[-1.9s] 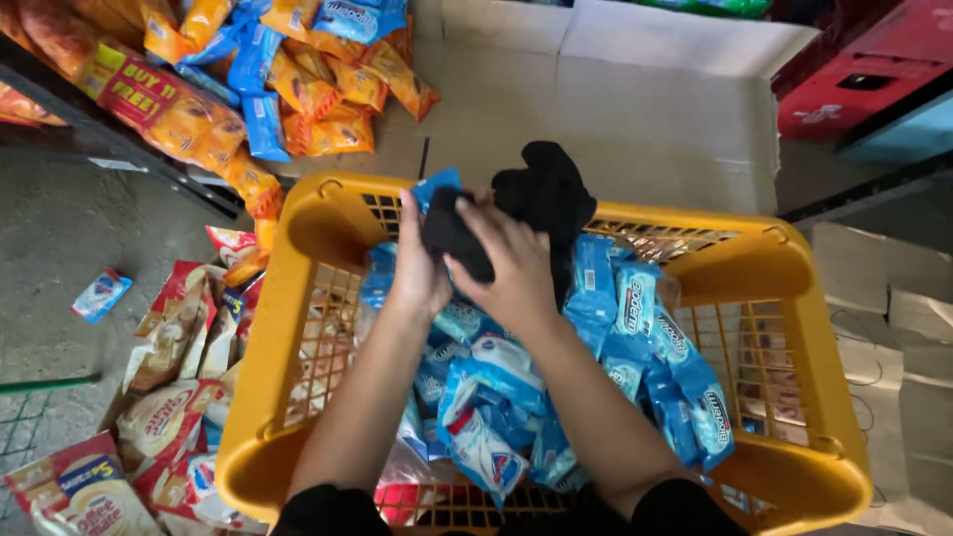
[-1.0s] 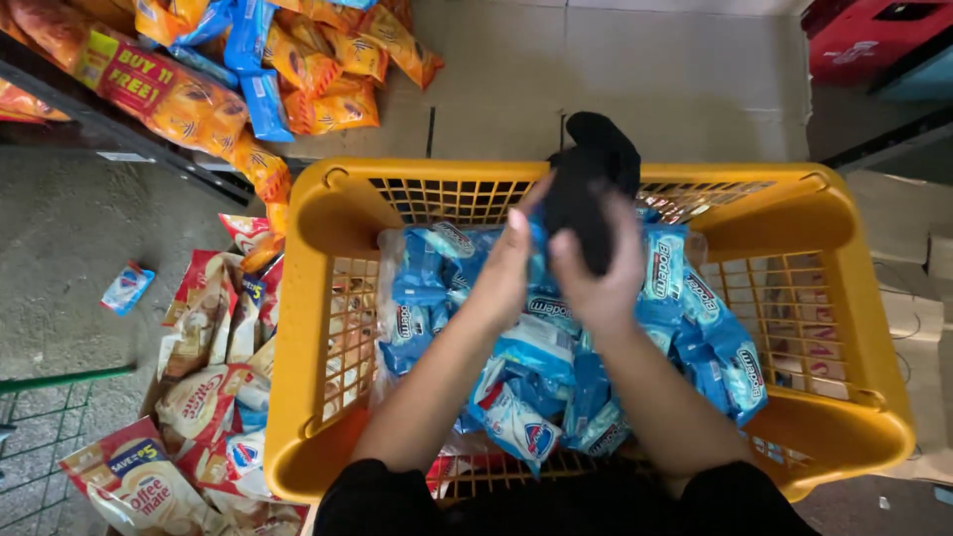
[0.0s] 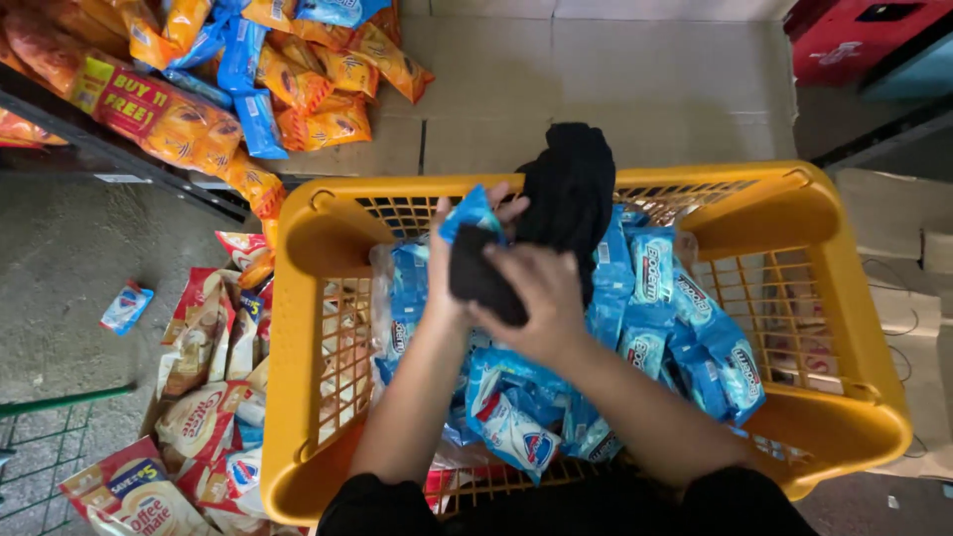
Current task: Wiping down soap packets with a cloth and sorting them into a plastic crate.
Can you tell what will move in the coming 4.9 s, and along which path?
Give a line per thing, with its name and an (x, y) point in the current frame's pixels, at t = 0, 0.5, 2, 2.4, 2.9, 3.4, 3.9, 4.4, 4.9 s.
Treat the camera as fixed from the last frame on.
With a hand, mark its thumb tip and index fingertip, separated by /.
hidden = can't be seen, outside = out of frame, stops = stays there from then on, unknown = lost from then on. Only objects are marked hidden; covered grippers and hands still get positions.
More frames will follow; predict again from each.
black cloth: (551, 216) (554, 218) (562, 206) (557, 217) (570, 208) (570, 204) (579, 201) (576, 210) (571, 217)
blue soap packet: (471, 217) (483, 221) (468, 225) (428, 228) (480, 217) (514, 202) (494, 217) (480, 222) (463, 214)
left hand: (448, 196)/(506, 186) (463, 203)/(512, 191) (434, 190)/(466, 193) (433, 197)/(469, 195) (466, 200)/(503, 195) (498, 238)/(523, 218) (409, 237)/(512, 178) (378, 242)/(498, 175) (351, 226)/(449, 155)
right hand: (473, 299)/(491, 244) (483, 305)/(499, 248) (496, 296)/(512, 234) (481, 324)/(483, 259) (530, 307)/(560, 235) (513, 294)/(548, 230) (524, 277)/(550, 216) (517, 301)/(541, 231) (504, 324)/(539, 258)

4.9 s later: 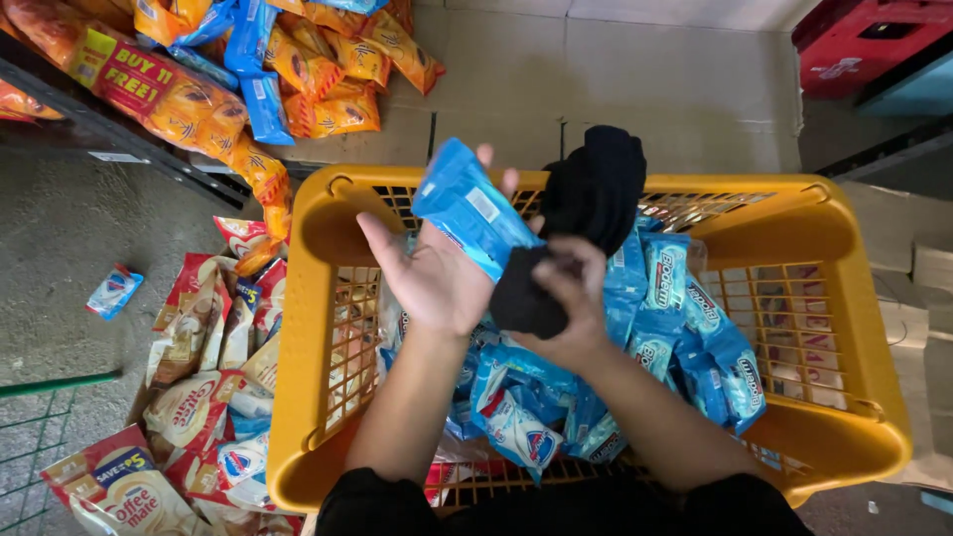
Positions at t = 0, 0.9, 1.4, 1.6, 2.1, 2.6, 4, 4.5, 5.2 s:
black cloth: (581, 216) (561, 212) (574, 209) (570, 196) (582, 198) (578, 198) (552, 193) (559, 220) (565, 221)
blue soap packet: (472, 210) (495, 192) (507, 204) (501, 195) (501, 204) (511, 212) (485, 234) (470, 248) (456, 242)
left hand: (359, 218)/(460, 150) (450, 174)/(537, 158) (510, 217)/(547, 240) (484, 197)/(552, 194) (491, 222)/(524, 248) (498, 226)/(530, 223) (405, 218)/(513, 175) (409, 239)/(459, 169) (423, 271)/(445, 156)
right hand: (509, 322)/(547, 257) (492, 281)/(522, 226) (541, 233)/(580, 184) (500, 271)/(528, 210) (525, 253)/(558, 196) (545, 235)/(588, 186) (510, 269)/(540, 216) (524, 294)/(583, 243) (542, 349)/(528, 247)

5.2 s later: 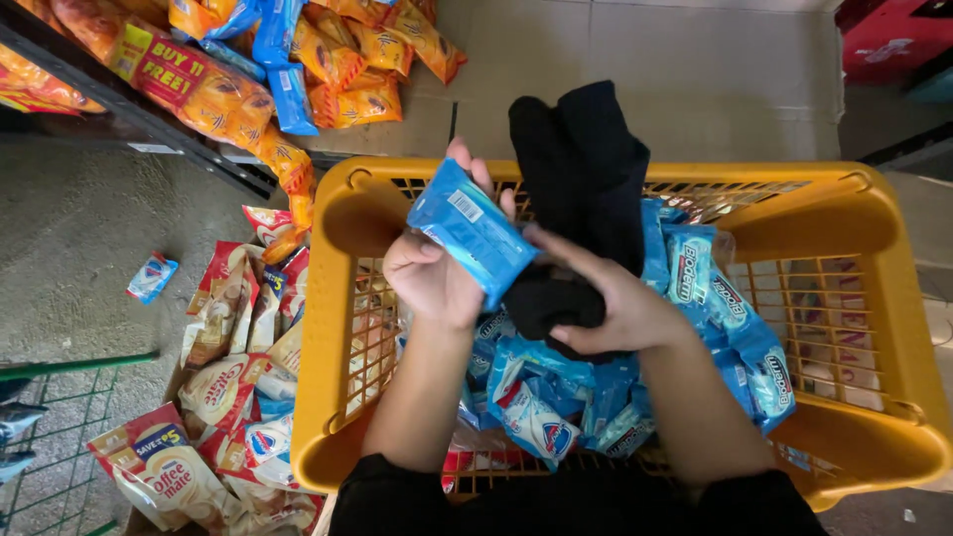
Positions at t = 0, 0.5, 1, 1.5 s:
black cloth: (581, 208) (587, 310) (554, 277) (583, 264)
blue soap packet: (471, 232) (527, 251) (511, 219) (518, 239)
left hand: (437, 261)/(457, 145) (499, 253)/(509, 295) (498, 284)/(538, 291) (452, 253)/(565, 197)
right hand: (558, 339)/(543, 236) (603, 283)/(595, 224) (540, 274)/(572, 227) (561, 253)/(597, 205)

